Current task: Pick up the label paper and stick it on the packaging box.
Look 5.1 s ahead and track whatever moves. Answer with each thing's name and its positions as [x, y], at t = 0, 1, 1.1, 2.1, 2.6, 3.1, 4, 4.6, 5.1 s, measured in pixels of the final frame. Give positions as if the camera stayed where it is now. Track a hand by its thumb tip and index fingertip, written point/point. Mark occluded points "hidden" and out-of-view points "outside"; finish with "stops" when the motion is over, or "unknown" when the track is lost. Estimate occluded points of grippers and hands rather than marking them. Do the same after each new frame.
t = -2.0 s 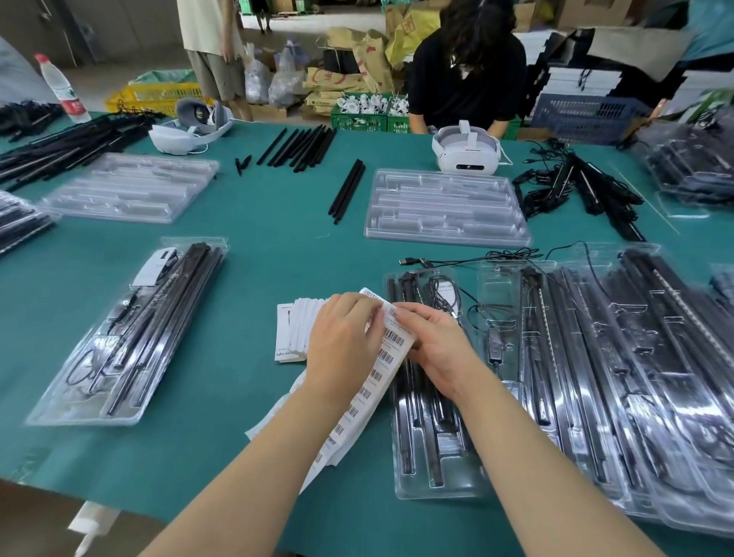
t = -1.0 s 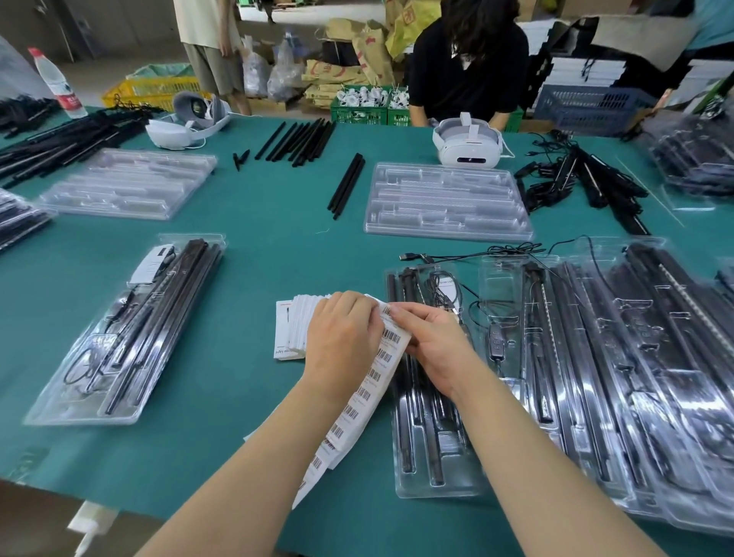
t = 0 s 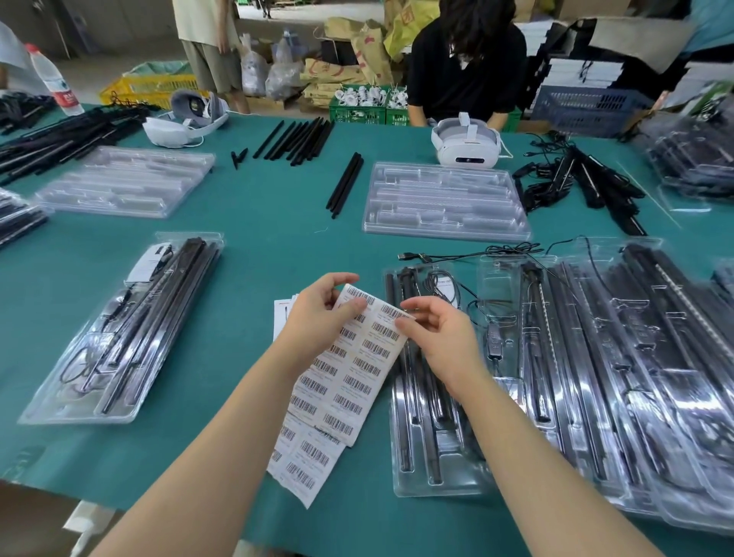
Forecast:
barcode label sheet: [338, 388] [334, 391] [334, 391] [332, 399] [336, 396] [317, 381] [309, 373] stops
single barcode sticker: hidden hidden hidden [385, 309] [391, 299] [442, 310] [477, 402] [475, 413] [473, 415]
left hand: [364, 298]/[360, 279] [356, 297]/[356, 284] [356, 297]/[356, 284] [367, 304]/[363, 309] [352, 290]/[351, 305] [348, 272]/[338, 261] [482, 390]/[466, 401] [476, 400]/[461, 410] [476, 407]/[455, 376]
right hand: [397, 320]/[401, 305] [399, 315]/[400, 312] [399, 315]/[401, 313] [397, 316]/[392, 308] [405, 304]/[402, 297] [453, 327]/[455, 313] [500, 378]/[495, 377] [495, 380]/[485, 374] [492, 378]/[483, 370]

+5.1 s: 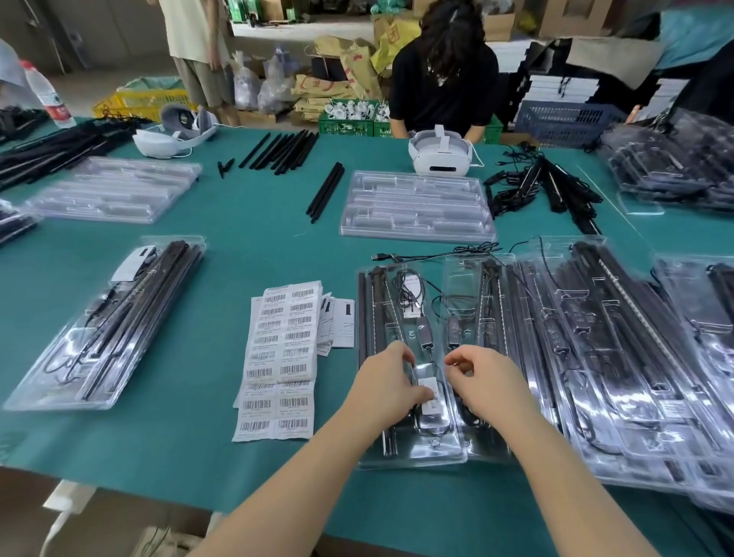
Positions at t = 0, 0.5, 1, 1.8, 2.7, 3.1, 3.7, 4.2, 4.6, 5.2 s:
clear packaging box with black rods and white card: [404, 354] [404, 354] [404, 354] [403, 354] [129, 278] [101, 320] [117, 314] [117, 310] [112, 310] [106, 300]
left hand: [433, 389]/[415, 362] [442, 388]/[412, 365] [431, 389]/[418, 361] [454, 472]/[434, 375] [56, 330]/[51, 330] [37, 366]/outside [59, 370]/[62, 356] [132, 346]/[98, 327] [133, 380]/[106, 333] [113, 366]/[99, 319]
right hand: [447, 362]/[441, 356] [449, 362]/[439, 359] [438, 342]/[434, 339] [427, 332]/[437, 342] [369, 345]/[376, 329] [368, 364]/[375, 352] stops

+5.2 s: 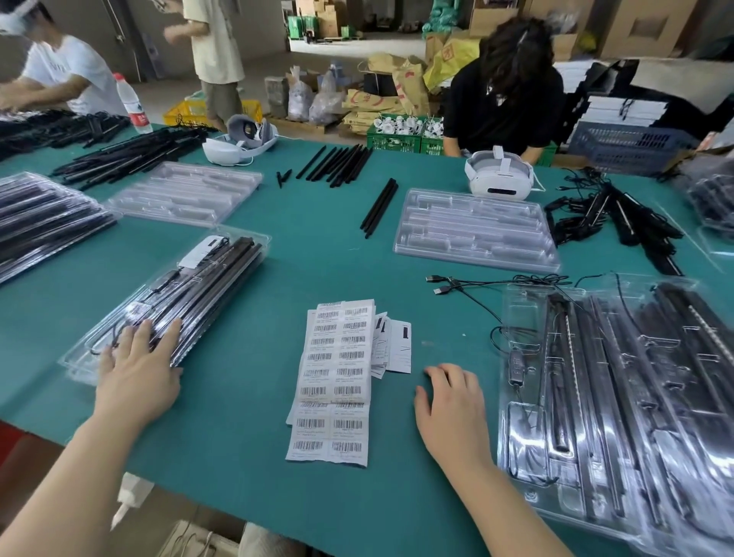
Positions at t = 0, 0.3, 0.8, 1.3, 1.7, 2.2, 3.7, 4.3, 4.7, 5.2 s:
clear packaging box with black rods: [681, 402] [681, 402] [681, 402] outside outside [702, 253] [568, 228] [513, 421] [504, 437] [504, 437]
black USB cable: hidden hidden hidden [557, 284] [557, 284] [547, 272] [437, 243] [382, 277] [412, 290] [429, 280]
left hand: [178, 365]/[169, 319] [265, 332]/[257, 304] [544, 396]/[500, 360] [557, 414]/[515, 367] [543, 409]/[520, 369] [539, 410]/[519, 373] [412, 251]/[410, 262] [357, 270]/[359, 276] [392, 278]/[398, 281] [396, 266]/[400, 266]
right hand: [422, 389]/[429, 376] [421, 382]/[426, 368] [620, 357]/[687, 317] [697, 348]/[706, 348] outside [716, 232]/[698, 213] [569, 288]/[556, 240] [423, 401]/[442, 356] [425, 300]/[425, 255] [438, 288]/[435, 294]

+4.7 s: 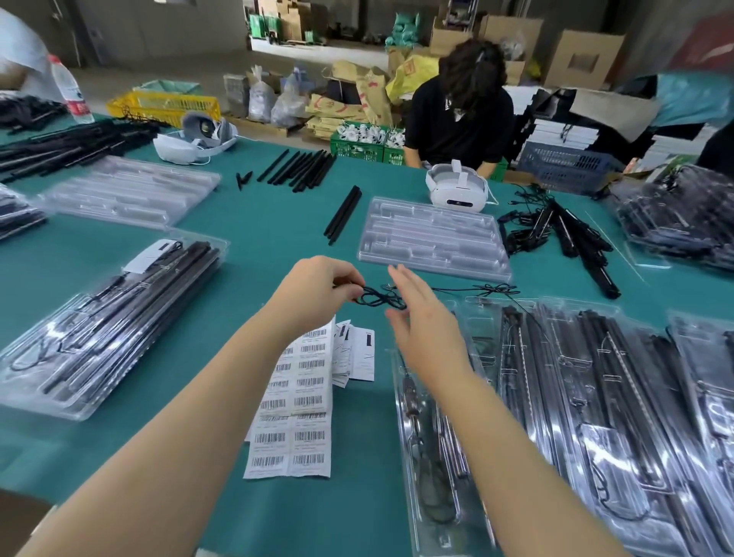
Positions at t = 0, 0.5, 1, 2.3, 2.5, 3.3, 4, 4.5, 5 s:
black USB cable: [376, 297] [392, 288] [400, 291] [413, 304] [432, 298] [404, 310] [413, 310] [409, 314] [401, 311]
left hand: [357, 286]/[363, 289] [361, 274]/[365, 275] [378, 274]/[387, 272] [406, 318]/[416, 307] [401, 328]/[416, 315] [387, 305]/[400, 299] [396, 311]/[405, 311] [407, 324]/[405, 320] [400, 329]/[388, 323]
right hand: [389, 308]/[389, 264] [402, 297]/[399, 302] [403, 296]/[396, 288] [410, 303]/[405, 299] [427, 298]/[424, 295] [406, 313]/[395, 312] [413, 312]/[407, 306] [407, 314]/[399, 307] [403, 320]/[385, 309]

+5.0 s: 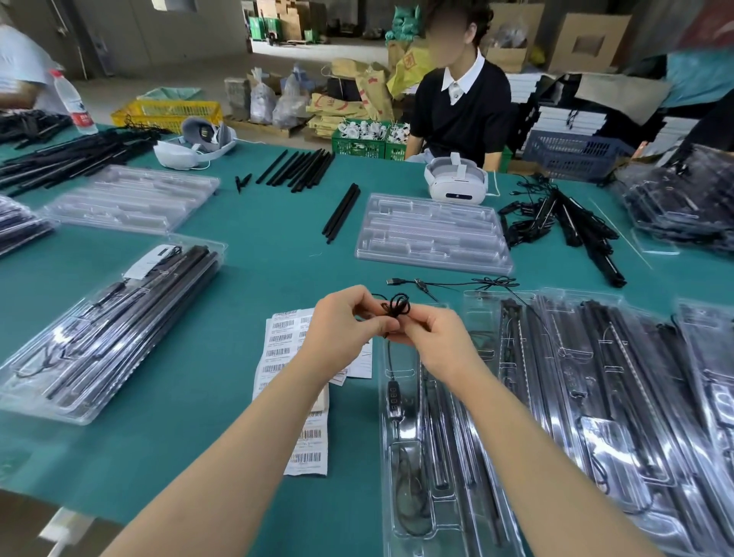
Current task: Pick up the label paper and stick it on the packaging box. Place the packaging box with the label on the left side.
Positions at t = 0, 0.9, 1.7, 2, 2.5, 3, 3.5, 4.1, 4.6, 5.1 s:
black USB cable: [397, 308] [367, 281] [373, 304] [376, 303] [360, 291] [344, 298] [356, 282] [387, 283] [380, 278] [350, 270]
left hand: [393, 326]/[381, 321] [378, 293]/[384, 290] [347, 304]/[361, 294] [336, 315]/[360, 296] [344, 292]/[353, 276] [342, 293]/[334, 286] [360, 277]/[347, 290] [383, 285]/[382, 296] [377, 283]/[378, 291] [355, 274]/[360, 278]
right hand: [396, 317]/[377, 306] [389, 295]/[370, 305] [368, 307]/[362, 315] [371, 297]/[364, 297] [366, 308]/[358, 303] [361, 324]/[350, 317] [372, 295]/[371, 300] [395, 284]/[386, 285] [397, 306]/[390, 297] [402, 310]/[389, 306]

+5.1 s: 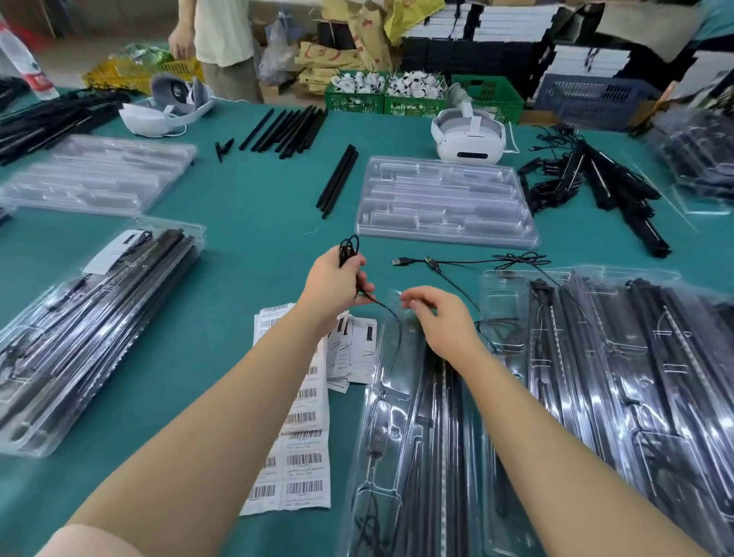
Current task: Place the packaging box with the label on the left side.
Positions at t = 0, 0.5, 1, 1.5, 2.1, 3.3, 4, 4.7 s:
black USB cable: [349, 255] [329, 276] [336, 285] [366, 329] [366, 332] [359, 306] [354, 317] [357, 319]
left hand: [356, 259]/[361, 264] [319, 277]/[328, 287] [321, 290]/[335, 290] [339, 328]/[348, 319] [337, 329]/[373, 268] [371, 310]/[365, 325] [360, 314]/[359, 325] [357, 310]/[363, 321]
right hand: [412, 299]/[398, 295] [415, 316]/[399, 301] [342, 326]/[339, 339] [377, 339]/[349, 314] [355, 331]/[360, 340] [366, 325]/[353, 340] [396, 306]/[384, 306] [379, 306]/[368, 296]

